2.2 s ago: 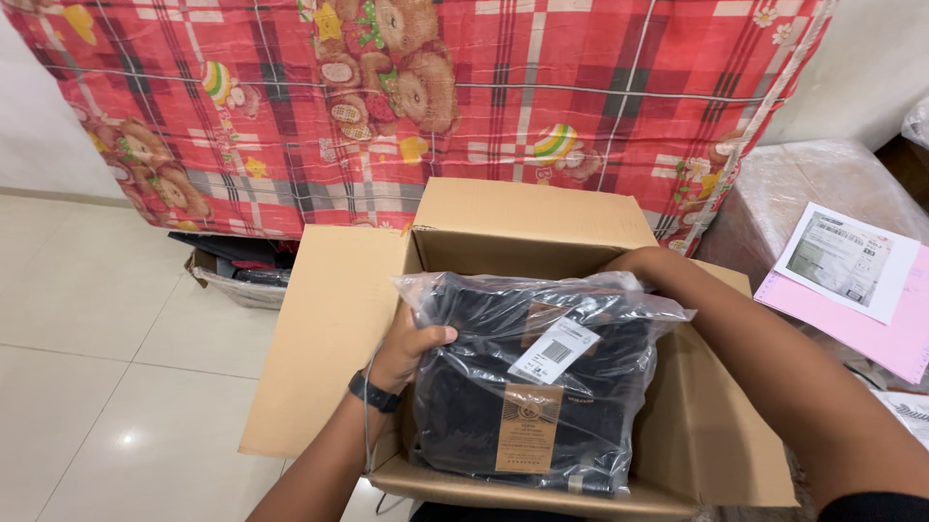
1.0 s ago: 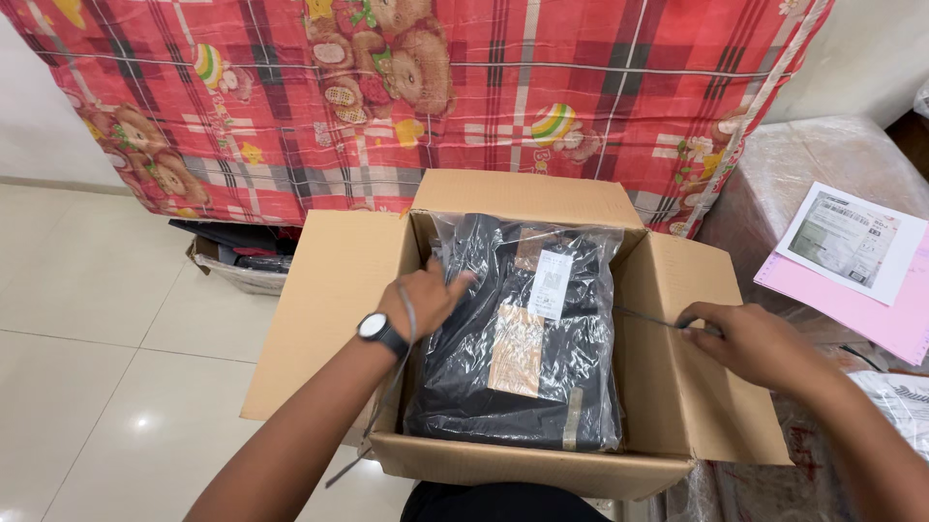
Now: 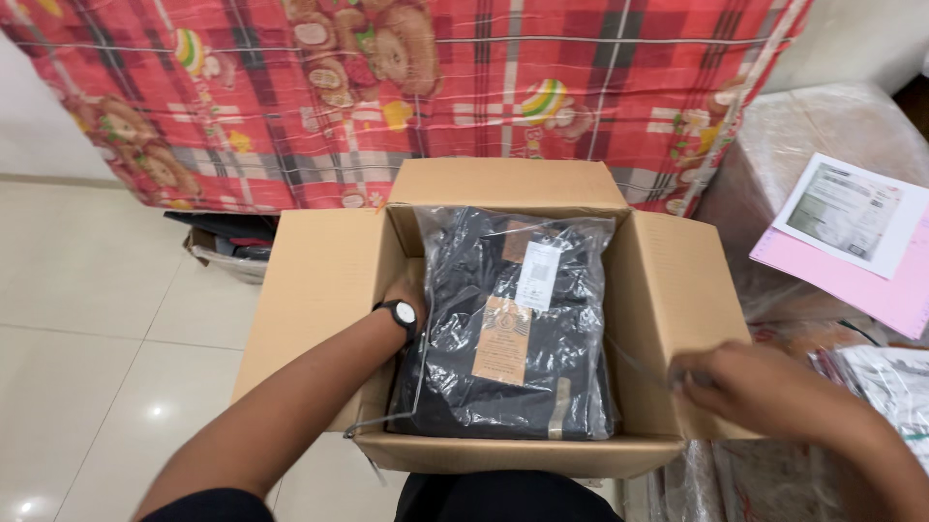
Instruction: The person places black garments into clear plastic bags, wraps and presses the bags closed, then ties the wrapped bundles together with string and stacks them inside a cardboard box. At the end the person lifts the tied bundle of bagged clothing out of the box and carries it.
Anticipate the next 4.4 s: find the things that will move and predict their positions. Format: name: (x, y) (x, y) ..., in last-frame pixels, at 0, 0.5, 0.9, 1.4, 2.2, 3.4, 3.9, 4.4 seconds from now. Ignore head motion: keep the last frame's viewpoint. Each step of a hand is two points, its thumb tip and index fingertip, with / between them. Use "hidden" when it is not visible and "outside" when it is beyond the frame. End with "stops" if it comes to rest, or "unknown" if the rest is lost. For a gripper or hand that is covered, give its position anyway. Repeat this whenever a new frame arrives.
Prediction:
grey plastic string: (639, 362) (629, 396) (647, 408) (677, 256) (731, 230) (864, 44) (737, 83) (708, 94)
left hand: (422, 313)/(420, 308) (405, 318)/(400, 319) (405, 322)/(398, 324) (370, 190)/(375, 168) (412, 111)/(412, 130) unknown
right hand: (686, 394)/(679, 383) (669, 435)/(670, 430) (708, 414)/(687, 403) (800, 189)/(758, 167) outside outside outside outside

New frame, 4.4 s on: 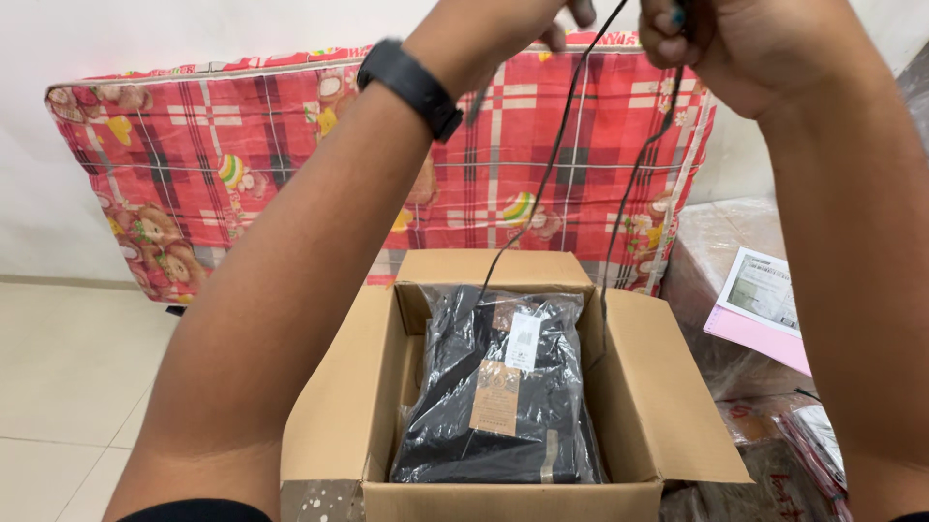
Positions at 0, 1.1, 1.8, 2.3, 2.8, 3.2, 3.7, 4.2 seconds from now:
grey plastic string: (627, 196) (602, 42) (511, 313) (497, 373) stops
left hand: outside (598, 31)/(612, 41) (228, 267)/(222, 293) (192, 377)/(184, 378) (474, 372)/(485, 353) (476, 380)/(475, 376) (474, 382)/(467, 375) (459, 373)/(450, 369)
right hand: outside/(682, 4) (646, 13)/(632, 15) (842, 313)/(829, 327) (861, 367)/(845, 370) (832, 387)/(817, 380) (725, 368)/(769, 343) (547, 387)/(550, 372) (553, 384)/(569, 381)

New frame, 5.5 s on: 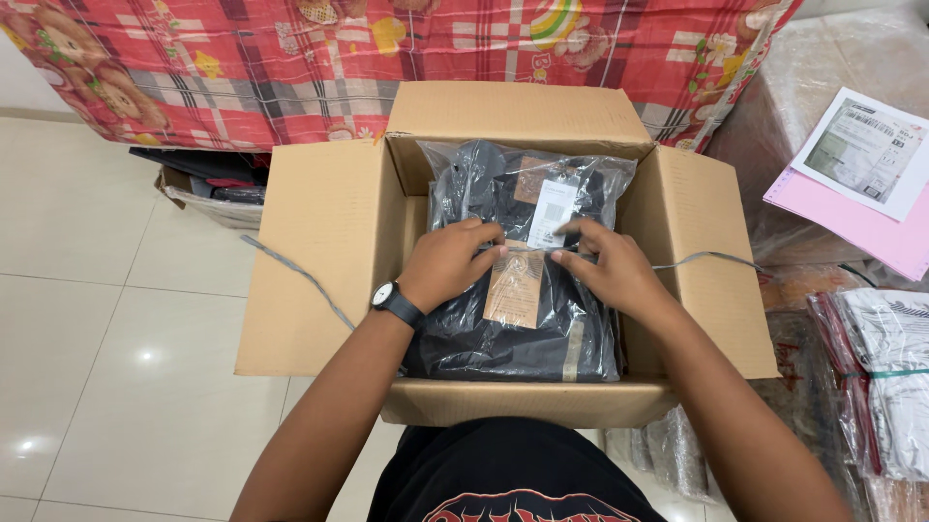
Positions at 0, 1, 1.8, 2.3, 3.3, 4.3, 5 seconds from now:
bundle of black garments in clear plastic bags: (520, 267) (520, 267) (520, 267) (524, 282) stops
grey plastic string: (527, 248) (530, 252) (528, 282) (531, 273) (530, 277) (527, 287) (526, 290)
left hand: (503, 251)/(498, 244) (486, 250)/(476, 242) (475, 268)/(471, 256) (465, 257)/(458, 246) (475, 262)/(441, 264) (522, 204)/(514, 183) (564, 209)/(553, 204)
right hand: (556, 257)/(563, 243) (613, 262)/(604, 260) (612, 318)/(612, 321) (618, 310)/(614, 303) (595, 291)/(611, 310) (592, 391)/(602, 389) (533, 406)/(531, 401)

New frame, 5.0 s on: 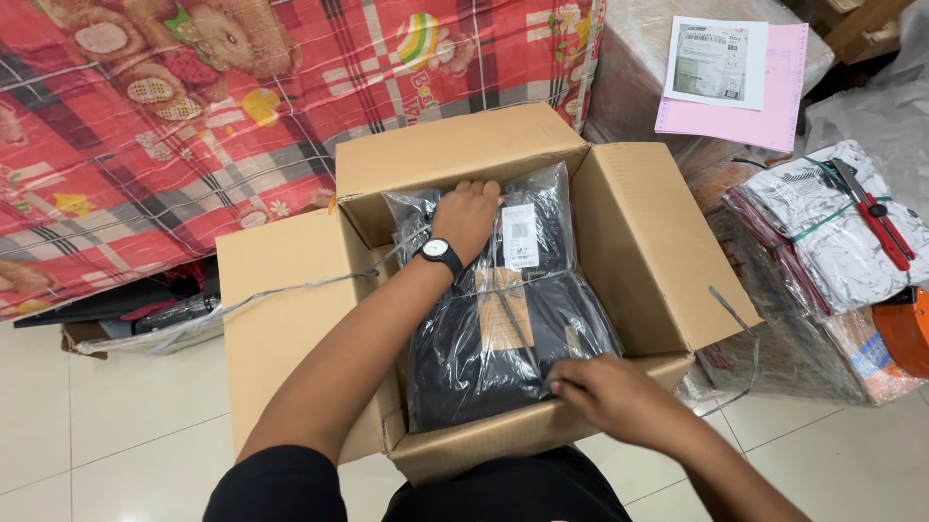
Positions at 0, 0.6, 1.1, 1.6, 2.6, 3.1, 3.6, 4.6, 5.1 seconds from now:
bundle of black garments in clear plastic bags: (502, 296) (502, 296) (502, 296) (502, 296) (500, 289) (495, 291) (550, 238) (660, 301) (661, 302)
grey plastic string: (501, 290) (502, 286) (499, 298) (513, 281) (507, 279) (495, 283) (542, 226) (643, 283) (643, 285)
left hand: (499, 202)/(488, 202) (500, 202)/(490, 202) (476, 277)/(476, 250) (461, 295)/(461, 290) (465, 305)/(408, 269) (455, 306)/(433, 289) (474, 265)/(468, 239) (562, 285)/(524, 275) (535, 285)/(484, 305)
right hand: (555, 390)/(551, 386) (558, 374)/(558, 369) (542, 404)/(536, 390) (585, 288)/(582, 267) (564, 276)/(569, 271) (543, 279)/(560, 273) (632, 214)/(642, 218) (745, 285)/(746, 272) (779, 287)/(823, 313)

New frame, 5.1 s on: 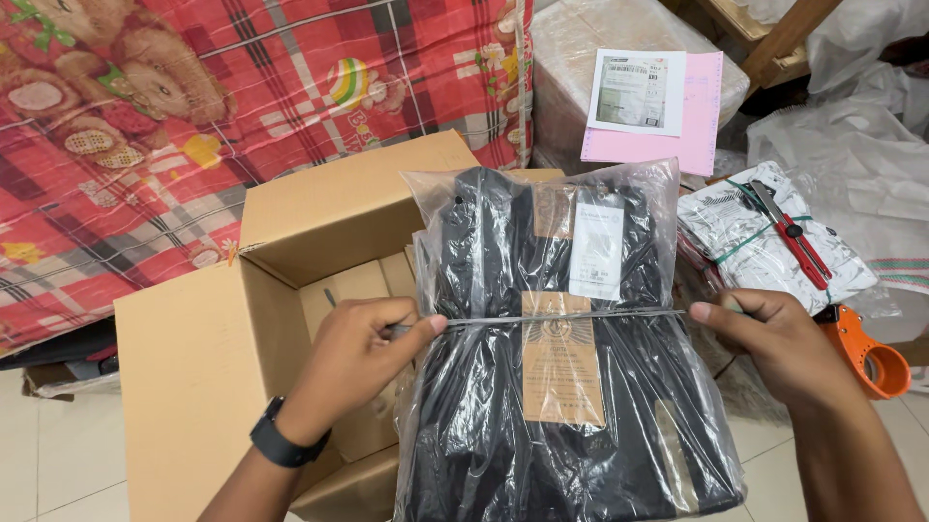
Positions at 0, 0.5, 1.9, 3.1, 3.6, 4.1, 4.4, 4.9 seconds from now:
bundle of black garments in clear plastic bags: (560, 336) (555, 340) (553, 351) (649, 278) (549, 340) (542, 324) (543, 317) (489, 307)
grey plastic string: (559, 316) (553, 318) (556, 325) (626, 281) (512, 323) (502, 315) (499, 317) (434, 302)
left hand: (439, 323)/(391, 345) (406, 302)/(360, 324) (516, 207)/(517, 215) (429, 76)/(456, 88) (432, 296)/(409, 297) (410, 269)/(401, 300) (436, 294)/(407, 302) (359, 306)/(331, 313)
right hand: (703, 311)/(743, 336) (734, 333)/(775, 366) outside/(537, 508) (772, 425)/(797, 374) (728, 360)/(696, 324) (695, 331)/(676, 297) (689, 317)/(668, 288) (612, 297)/(619, 280)

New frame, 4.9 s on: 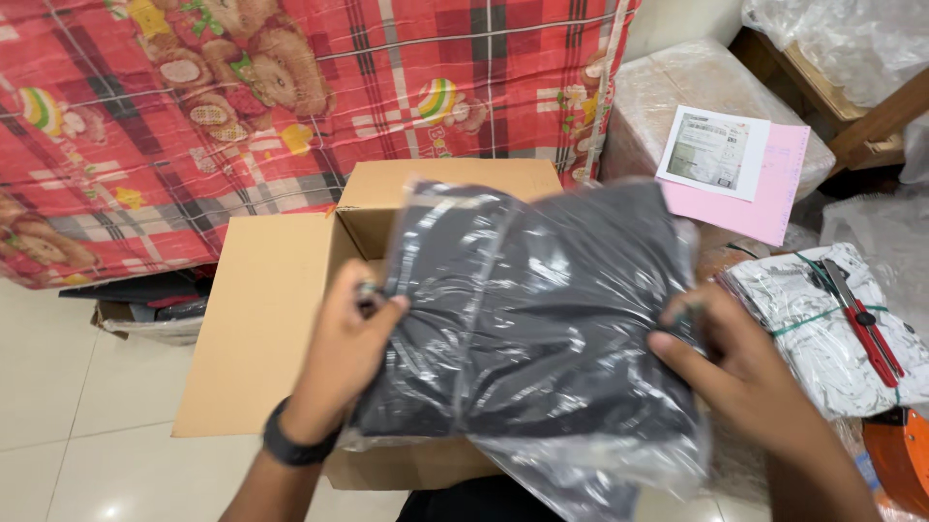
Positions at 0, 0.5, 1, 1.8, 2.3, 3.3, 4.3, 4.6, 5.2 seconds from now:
bundle of black garments in clear plastic bags: (530, 326) (448, 326) (454, 322) (435, 326) stops
grey plastic string: (476, 312) (429, 315) (444, 316) (442, 317) (443, 319) (468, 296) (454, 304) (449, 300) (445, 319)
left hand: (405, 300)/(380, 301) (370, 308)/(363, 295) (384, 296)/(375, 311) (562, 349)/(547, 347) (586, 363)/(575, 358) (473, 310)/(474, 305) (431, 283)/(443, 284) (430, 292)/(446, 274) (515, 201)/(498, 216)
right hand: (655, 345)/(665, 329) (526, 319)/(530, 303) (552, 311)/(556, 287) (464, 282)/(474, 295) (467, 328)/(470, 314) (482, 300)/(484, 293) (484, 267)/(482, 267) (476, 268)/(470, 259) (471, 272)/(475, 259)

